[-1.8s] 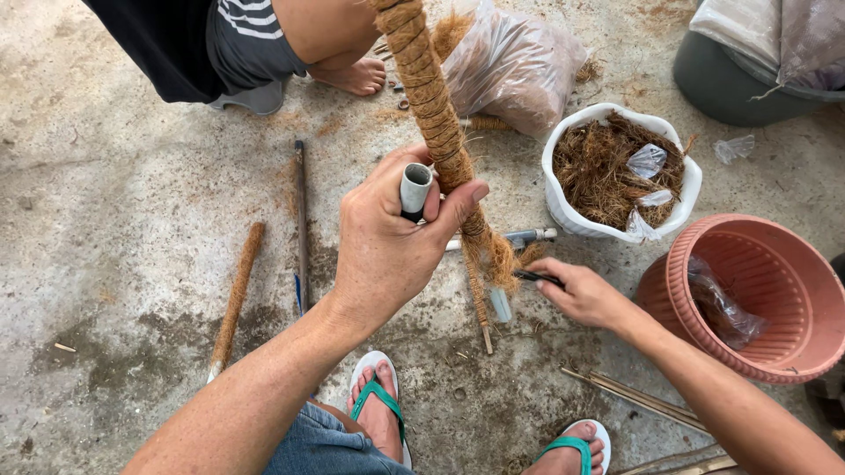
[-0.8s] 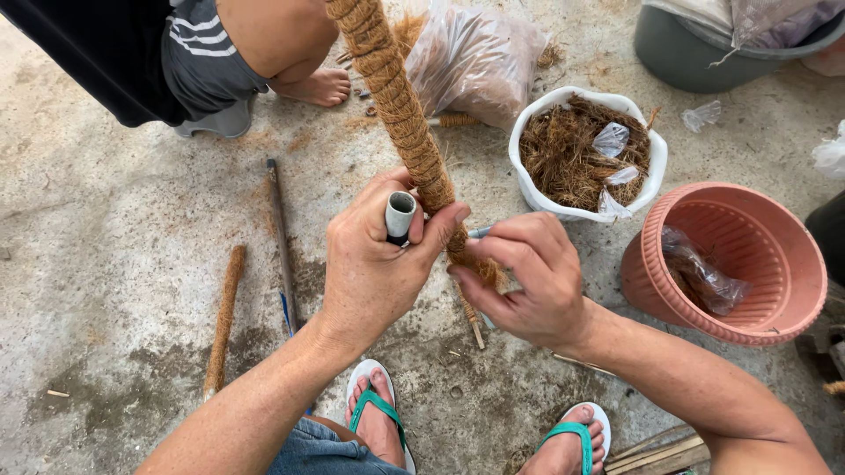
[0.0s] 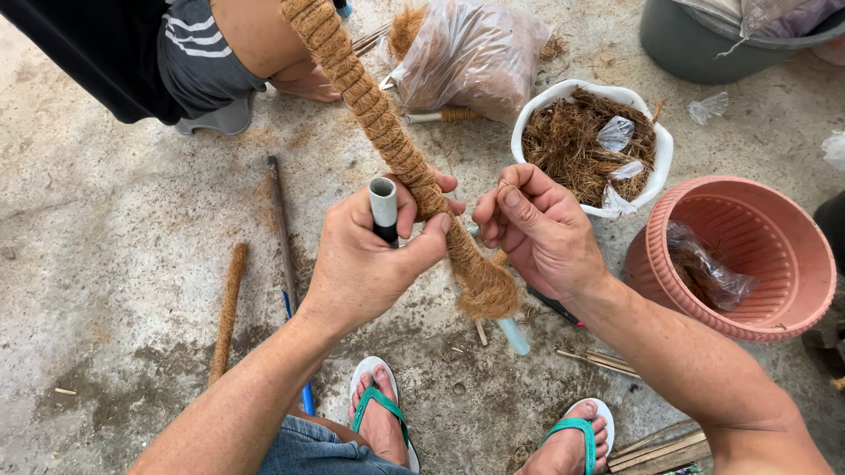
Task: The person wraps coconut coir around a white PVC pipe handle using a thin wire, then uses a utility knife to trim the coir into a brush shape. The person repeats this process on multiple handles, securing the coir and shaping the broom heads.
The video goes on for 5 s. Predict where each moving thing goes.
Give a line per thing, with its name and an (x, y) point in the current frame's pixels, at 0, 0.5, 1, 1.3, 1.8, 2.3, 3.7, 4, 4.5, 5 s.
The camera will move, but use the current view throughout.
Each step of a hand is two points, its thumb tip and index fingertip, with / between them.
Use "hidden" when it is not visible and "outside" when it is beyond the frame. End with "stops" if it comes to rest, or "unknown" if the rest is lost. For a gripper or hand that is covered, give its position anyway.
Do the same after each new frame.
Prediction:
long coir-wrapped PVC pole: (407, 164) (375, 147) (389, 148) (403, 150) (412, 146) (469, 181) (426, 263) (428, 261) (439, 280) (451, 294)
short PVC pipe spool with black thread: (384, 214) (353, 207) (379, 214) (371, 212) (399, 213) (426, 251) (420, 284) (445, 257) (501, 254) (519, 241)
left hand: (444, 223)/(401, 236) (430, 204)/(388, 223) (441, 216)/(400, 235) (439, 214)/(399, 232) (444, 216)/(407, 231) (441, 280)/(423, 268) (438, 292)/(437, 297) (466, 273)/(459, 274) (519, 282)/(511, 271) (521, 242)/(533, 239)
right hand: (515, 193)/(503, 189) (449, 260)/(443, 267) (551, 179)/(550, 183) (479, 236)/(449, 241) (528, 296)/(524, 291) (521, 257)/(526, 252) (480, 298)/(484, 299) (494, 273)/(495, 280) (548, 256)/(542, 263) (574, 248)/(566, 249)

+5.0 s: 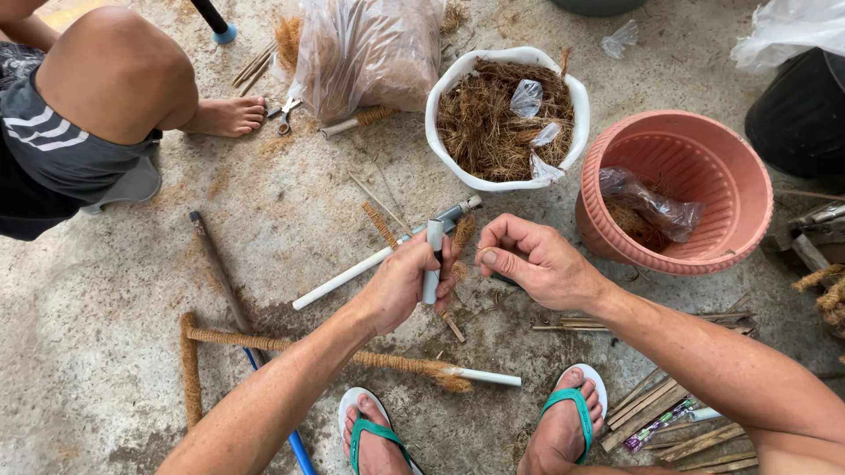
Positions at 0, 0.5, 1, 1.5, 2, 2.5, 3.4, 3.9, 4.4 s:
short PVC pipe spool with black thread: (433, 261) (454, 268) (455, 260) (455, 242) (466, 233) (462, 236) (469, 251) (464, 246) (457, 226)
left hand: (435, 262)/(448, 254) (461, 287)/(473, 252) (462, 273)/(462, 256) (454, 255)/(456, 237) (454, 254)/(460, 229) (464, 243)/(475, 245) (464, 249)/(487, 249) (458, 249)/(473, 242) (451, 235)/(465, 229)
right hand: (488, 256)/(483, 256) (470, 266)/(470, 258) (473, 255)/(474, 249) (466, 260)/(468, 254) (464, 249)/(465, 242) (472, 246)/(464, 237) (466, 260)/(459, 252) (486, 234)/(486, 224) (482, 249)/(444, 276)

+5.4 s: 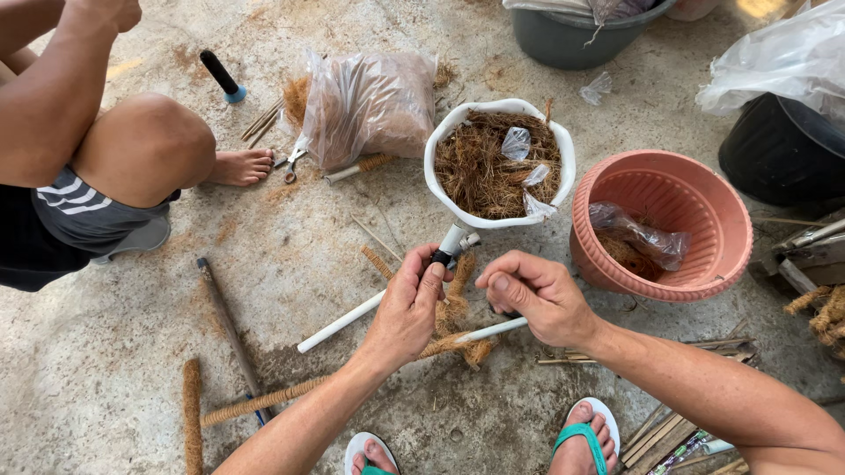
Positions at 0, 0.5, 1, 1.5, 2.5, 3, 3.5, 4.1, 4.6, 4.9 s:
short PVC pipe spool with black thread: (442, 256) (460, 268) (460, 264) (463, 267) (443, 263) (438, 256) (471, 335) (462, 283) stops
left hand: (440, 267)/(447, 252) (455, 277)/(464, 264) (455, 276)/(468, 261) (461, 280)/(471, 261) (444, 274)/(444, 256) (435, 267)/(442, 257) (460, 344)/(453, 327) (456, 290)/(448, 289) (460, 287)/(469, 303) (458, 283)/(464, 308)
right hand: (500, 283)/(484, 286) (490, 279)/(477, 278) (487, 268)/(483, 265) (485, 279)/(482, 276) (484, 303)/(487, 303) (485, 306)/(488, 307) (479, 314)/(483, 317) (477, 310)/(484, 309) (485, 299)/(472, 295) (477, 301)/(466, 298)

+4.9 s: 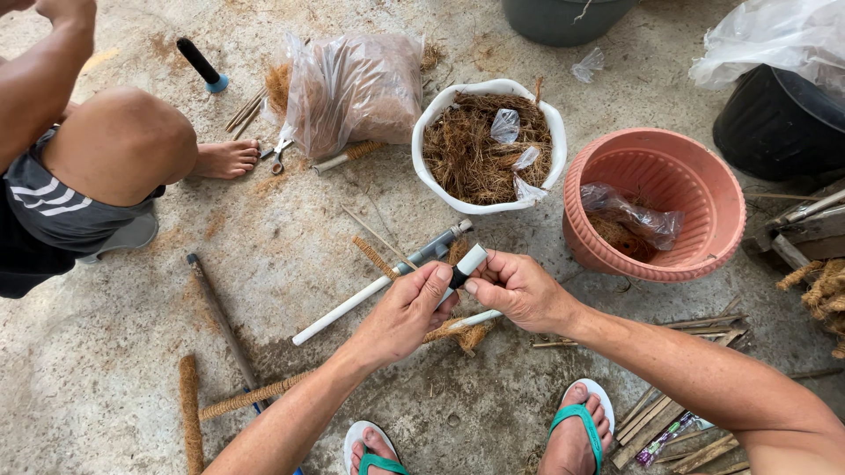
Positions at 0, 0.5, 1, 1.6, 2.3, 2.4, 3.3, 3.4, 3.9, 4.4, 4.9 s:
left hand: (449, 270)/(458, 295) (463, 289)/(473, 300) (458, 291)/(456, 331) (455, 281)/(459, 274) (450, 280)/(455, 281) (449, 277)/(451, 277) (452, 285)/(443, 280) (454, 287)/(444, 280) (458, 303)/(447, 266) (456, 323)/(462, 273) (457, 320)/(452, 283)
right hand: (471, 287)/(460, 284) (475, 290)/(470, 287) (469, 293)/(455, 287) (470, 278)/(463, 272) (466, 286)/(463, 279) (469, 286)/(463, 278) (461, 311)/(484, 320) (463, 309)/(482, 321) (460, 314)/(477, 333) stops

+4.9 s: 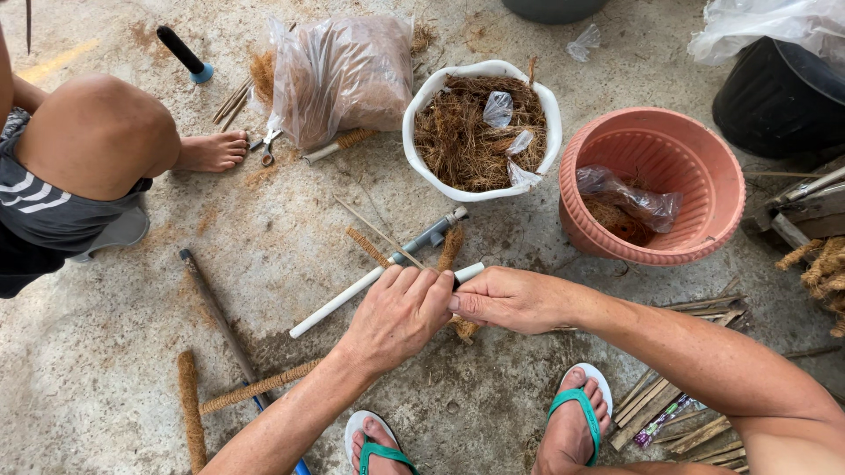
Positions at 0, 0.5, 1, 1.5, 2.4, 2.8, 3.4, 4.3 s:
long coir-wrapped PVC pole: (349, 355) (346, 355) (345, 355) (347, 350) (354, 367) (396, 380) (401, 370) (421, 372)
short PVC pipe spool with black thread: (457, 278) (442, 263) (458, 274) (438, 272) (450, 316) (454, 314) (454, 327) (449, 298)
left hand: (452, 310)/(446, 273) (445, 279)/(433, 267) (447, 283)/(451, 280) (438, 282)/(423, 279) (443, 320)/(431, 317) (437, 316)/(430, 322) (437, 329)/(428, 333) (435, 297)/(436, 306)
right hand: (453, 302)/(472, 327) (464, 290)/(457, 303) (466, 290)/(459, 303) (458, 306)/(455, 299) (456, 296)/(462, 300) (459, 307)/(454, 308) (454, 311)/(452, 312) (448, 317)/(441, 322)

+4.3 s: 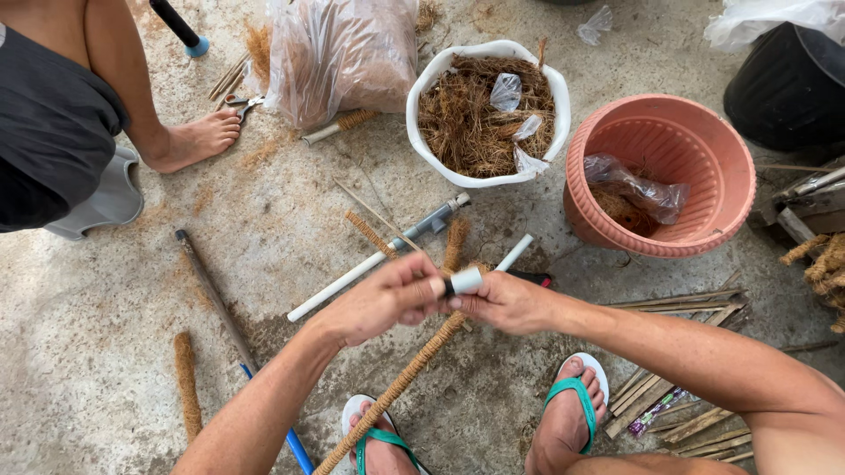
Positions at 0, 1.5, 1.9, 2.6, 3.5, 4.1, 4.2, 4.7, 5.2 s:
long coir-wrapped PVC pole: (422, 359) (444, 347) (458, 354) (448, 343) (465, 326) (449, 312) (451, 312) (438, 292) (470, 277)
short PVC pipe spool with black thread: (453, 285) (457, 287) (445, 272) (451, 316) (446, 311) (445, 271) (444, 274) (449, 268) (453, 277)
left hand: (438, 284)/(439, 293) (441, 288)/(440, 298) (437, 276)/(434, 282) (439, 317)/(429, 315) (446, 315)/(439, 309) (436, 269)/(439, 275) (436, 268)/(439, 275) (440, 260)/(440, 270) (444, 263)/(452, 271)
right hand: (451, 304)/(444, 308) (459, 307)/(457, 315) (456, 313)/(456, 317) (460, 305)/(463, 312) (457, 308)/(463, 312) (461, 292)/(451, 296) (459, 292)/(448, 295) (463, 272)/(447, 250) (458, 266)/(449, 270)

